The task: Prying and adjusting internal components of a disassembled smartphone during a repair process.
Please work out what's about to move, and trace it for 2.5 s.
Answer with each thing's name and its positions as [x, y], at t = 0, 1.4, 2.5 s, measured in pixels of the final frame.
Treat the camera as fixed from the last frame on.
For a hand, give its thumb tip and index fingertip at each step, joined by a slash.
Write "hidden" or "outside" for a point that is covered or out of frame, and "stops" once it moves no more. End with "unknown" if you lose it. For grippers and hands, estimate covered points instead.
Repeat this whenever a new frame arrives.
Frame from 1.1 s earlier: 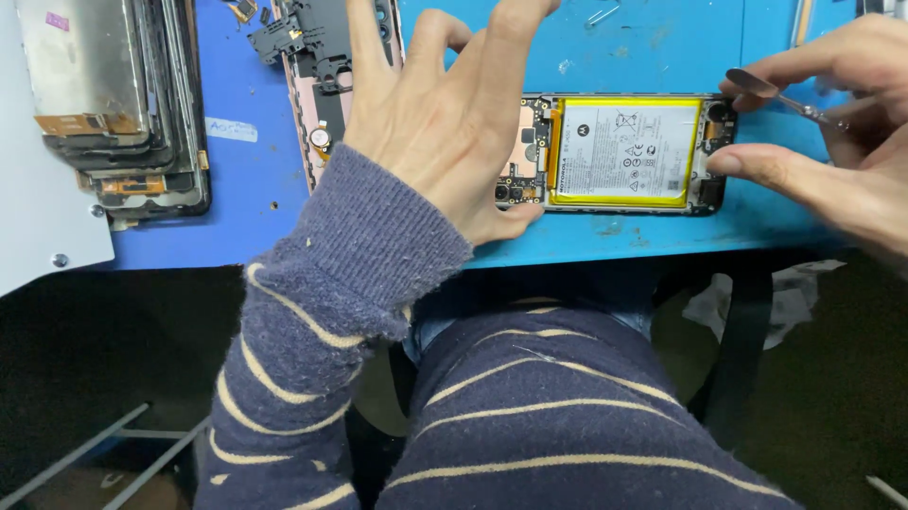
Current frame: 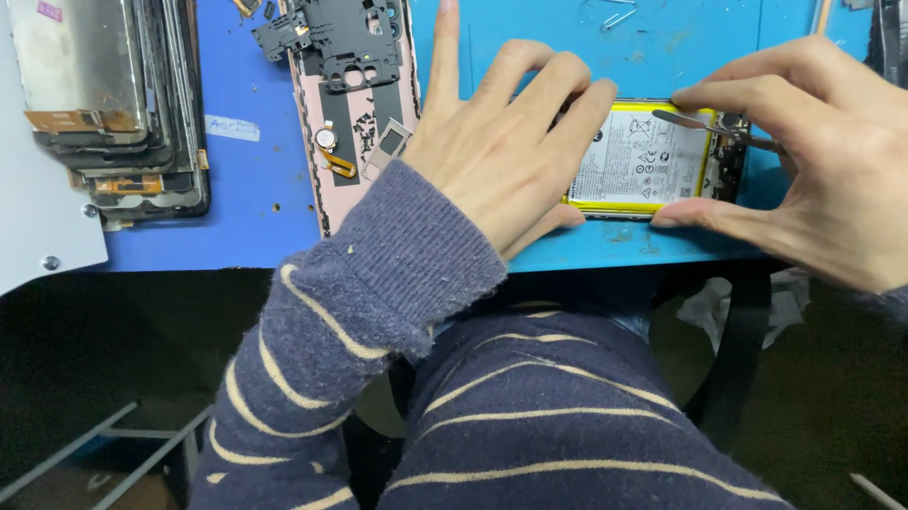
left hand: [571, 220]/[597, 78] [572, 213]/[618, 88] [566, 207]/[649, 50]
right hand: [668, 216]/[690, 99] [682, 213]/[740, 88] [687, 218]/[747, 99]

